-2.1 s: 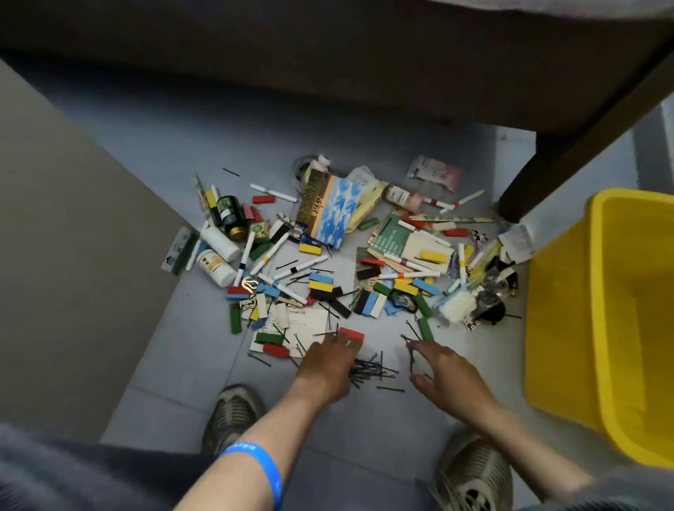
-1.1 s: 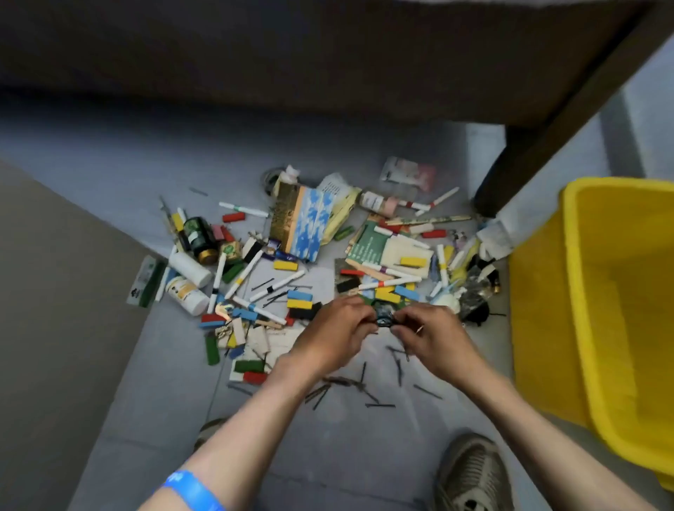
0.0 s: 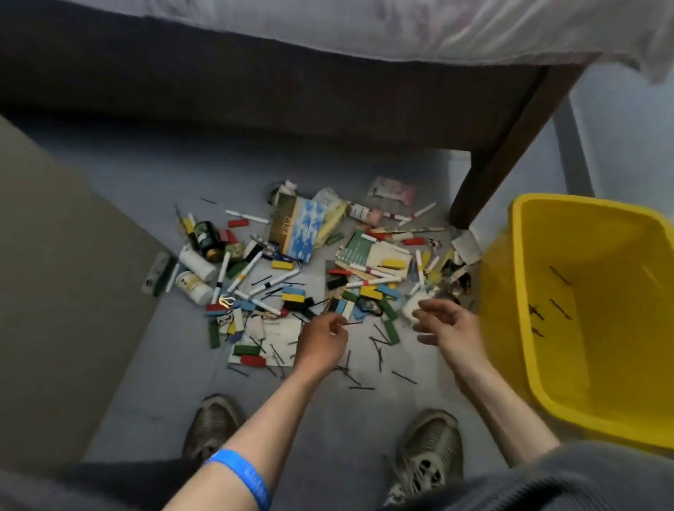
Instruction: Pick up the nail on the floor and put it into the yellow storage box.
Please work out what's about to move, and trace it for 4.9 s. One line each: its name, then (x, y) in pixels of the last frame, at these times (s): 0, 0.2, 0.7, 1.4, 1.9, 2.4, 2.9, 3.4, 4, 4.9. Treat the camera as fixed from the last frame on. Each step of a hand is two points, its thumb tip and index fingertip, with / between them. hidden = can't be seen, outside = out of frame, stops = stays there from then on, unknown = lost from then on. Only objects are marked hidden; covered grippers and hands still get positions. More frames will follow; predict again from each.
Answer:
bunch of black hairpins: (358, 363) (358, 363) (358, 363) (339, 347) (327, 344) (336, 350) (333, 348) (317, 345) (383, 321) (619, 303)
green block: (391, 331) (391, 331) (391, 331) (352, 337) (333, 327) (333, 327) (333, 327) (332, 329) (382, 303) hidden
left hand: (341, 336)/(347, 326) (325, 372)/(334, 351) (302, 374)/(288, 356) (331, 361)/(331, 351) (320, 357)/(322, 335) (326, 355)/(338, 331) (327, 353)/(332, 343) (312, 348)/(314, 342) (337, 327)/(341, 315) (609, 290)/(586, 272)
right hand: (414, 321)/(413, 314) (398, 374)/(402, 373) (382, 341)/(396, 325) (350, 368)/(354, 344) (349, 381)/(361, 348) (341, 366)/(343, 346) (347, 364)/(345, 351) (340, 358)/(336, 357) (386, 323)/(382, 333) (616, 299)/(607, 300)

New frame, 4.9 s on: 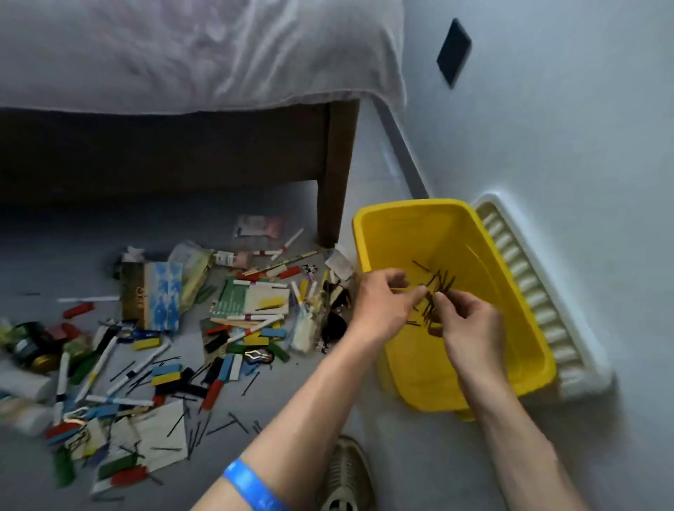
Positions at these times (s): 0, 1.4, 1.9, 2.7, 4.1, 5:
bunch of black hairpins: (434, 297) (387, 310) hidden hidden hidden hidden
clear plastic bag bundled with dark items: (315, 325) (350, 308) hidden hidden (426, 312) (426, 312)
handful of colored blocks and a hair clip: (240, 362) (240, 362) (240, 362) (240, 362) (261, 334) (410, 321)
left hand: (426, 286)/(412, 272) (278, 331)/(281, 318) (255, 356)/(259, 341) (218, 389)/(208, 384) (233, 330)/(237, 318) (376, 254)/(382, 250)
right hand: (436, 292)/(431, 294) (324, 309)/(347, 292) (349, 308)/(371, 277) (249, 413)/(251, 409) (247, 327)/(242, 321) (445, 272)/(440, 251)

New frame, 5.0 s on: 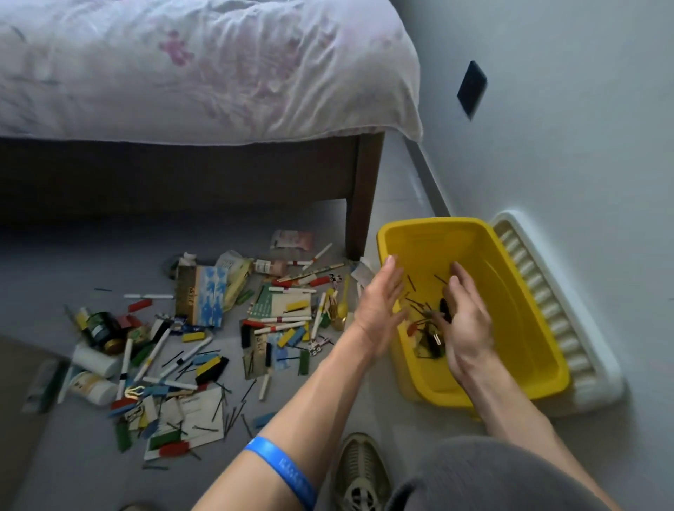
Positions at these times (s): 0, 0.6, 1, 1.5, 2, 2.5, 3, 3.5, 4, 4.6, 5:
cream notepad with white markers: (290, 308) (290, 308) (281, 317) (280, 326) (328, 285) (452, 281) (420, 295) stops
bunch of yellow spoon, markers and paper: (341, 302) (341, 302) (341, 302) (341, 302) (341, 302) (341, 302) (341, 302) (341, 302) (343, 304) (327, 334) (309, 336)
white marker with purple band: hidden (289, 289) (289, 289) (289, 306) (281, 311) (272, 316) stops
left hand: (393, 258)/(400, 257) (282, 325)/(278, 314) (267, 358)/(257, 340) (262, 348)/(262, 347) (295, 297)/(289, 289) (417, 273)/(425, 277) (300, 323)/(314, 327) (307, 320)/(316, 324) (288, 306)/(294, 308) (264, 351)/(253, 337) (258, 365)/(237, 359)
right hand: (454, 276)/(451, 258) (297, 329)/(302, 308) (280, 340)/(279, 294) (276, 337)/(286, 318) (300, 300)/(308, 288) (427, 287)/(461, 271) (334, 339)/(338, 319) (340, 337)/(364, 311) (347, 283)/(362, 263) (332, 330)/(352, 320) (309, 315)/(328, 289)

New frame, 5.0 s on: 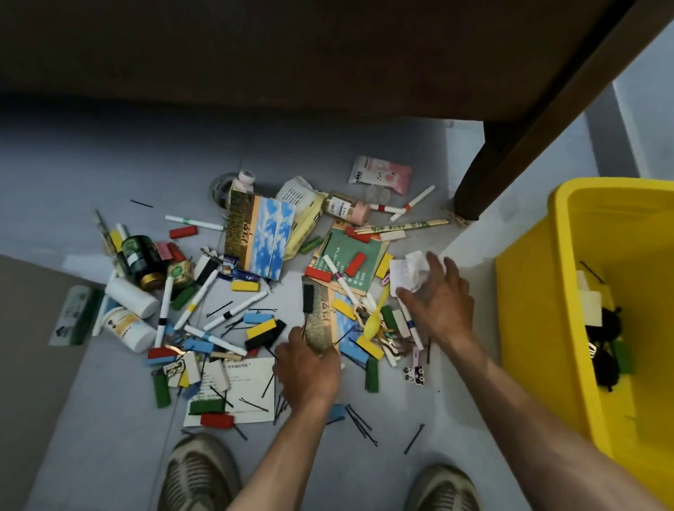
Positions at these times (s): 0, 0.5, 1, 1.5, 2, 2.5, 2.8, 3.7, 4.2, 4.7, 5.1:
bunch of yellow spoon, markers and paper: (388, 311) (377, 324) (393, 312) outside (621, 385) (621, 385) (621, 385) hidden hidden hidden hidden
green block: (372, 375) (372, 375) (372, 375) (372, 375) (372, 375) (372, 375) (372, 375) (372, 375) (372, 375) (372, 375) (335, 387)
bunch of hairpins and patterned clips: hidden hidden hidden hidden hidden (388, 370) (388, 370) (388, 370) (349, 370) stops
landscape picture card: (332, 325) (367, 302) (365, 307) stops
left hand: (325, 346)/(299, 329) (376, 313)/(365, 304) (378, 296)/(383, 288) outside (622, 289)/(609, 286) (361, 356)/(366, 349) (322, 405)/(325, 383) (323, 360)/(309, 338) (291, 397)/(273, 370) (321, 416)/(306, 385) (325, 404)/(324, 376)
right hand: (398, 290)/(429, 257) (370, 323)/(381, 314) (384, 313)/(387, 300) outside outside (413, 416)/(412, 383) (387, 427)/(387, 404) (396, 350)/(408, 334) (346, 345)/(346, 321) (363, 410)/(369, 377) (356, 467)/(343, 447)

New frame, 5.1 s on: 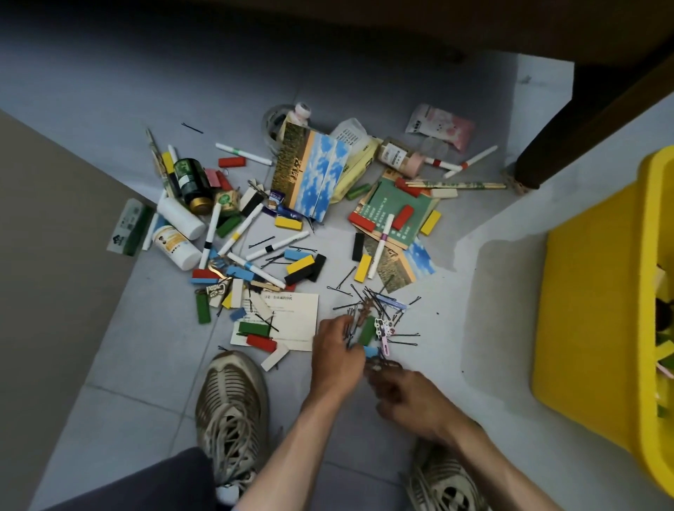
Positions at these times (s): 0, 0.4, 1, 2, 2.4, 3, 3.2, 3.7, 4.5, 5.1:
green block: (366, 331) (370, 317) (373, 321) hidden hidden (381, 310) (374, 306) (352, 293) (313, 308) (327, 335)
bunch of hairpins and patterned clips: (381, 319) (386, 309) (383, 325) (368, 309) (377, 301) (338, 336) (335, 339) (346, 320) (315, 322) (326, 350)
shiny metal hair clip: (383, 366) (381, 374) (378, 390) stops
blue block: (371, 351) (361, 342) hidden hidden (382, 361) stops
left hand: (356, 344)/(357, 319) (355, 313)/(346, 276) (364, 344)/(362, 320) (343, 317)/(350, 305) (357, 290)/(378, 294) (339, 306)/(348, 309) (335, 308)/(344, 311) (334, 286)/(363, 290) (303, 281)/(322, 286) (324, 309)/(335, 314)
right hand: (381, 402)/(369, 384) (393, 326)/(400, 281) (372, 339)/(390, 302) (385, 324)/(384, 316) (378, 303)/(374, 300) (368, 323)/(391, 305) (381, 311)/(386, 301) (342, 297)/(339, 293) (331, 284)/(322, 259) (380, 315)/(387, 304)

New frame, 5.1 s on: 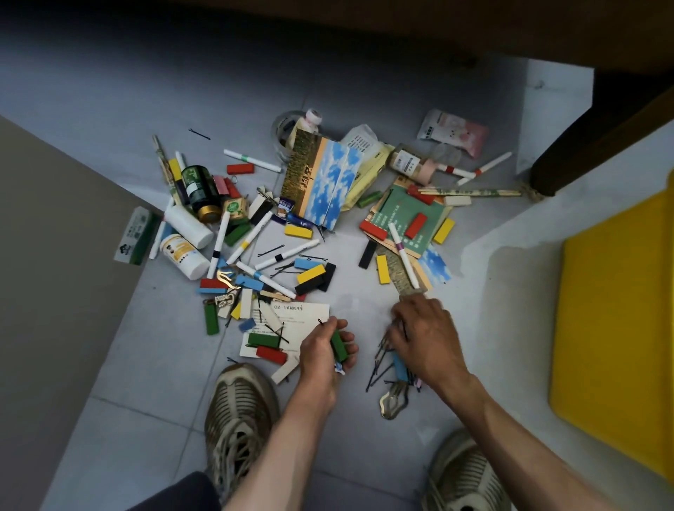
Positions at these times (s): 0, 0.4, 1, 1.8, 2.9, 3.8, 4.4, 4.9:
green block: (338, 347) (345, 369) (333, 353) (329, 348) (297, 350) (335, 345) (346, 364) (351, 360)
bunch of hairpins and patterned clips: (338, 363) (344, 385) (332, 369) (333, 367) (303, 368) (339, 364) (350, 383) (354, 380)
shiny metal hair clip: (393, 401) (393, 401) (393, 401) (393, 401) (393, 401) (393, 401) (392, 382) (392, 349)
left hand: (336, 321)/(348, 326) (345, 342)/(355, 347) (332, 328)/(343, 332) (311, 324)/(337, 329) (280, 324)/(305, 327) (319, 318)/(344, 323) (330, 334)/(354, 341) (336, 331)/(359, 340)
right hand: (393, 327)/(400, 315) (376, 347)/(405, 325) (389, 365)/(383, 353) (370, 339)/(374, 322) (339, 328)/(343, 333) (415, 393)/(404, 357) (384, 376)/(418, 312) (394, 347)/(403, 337)

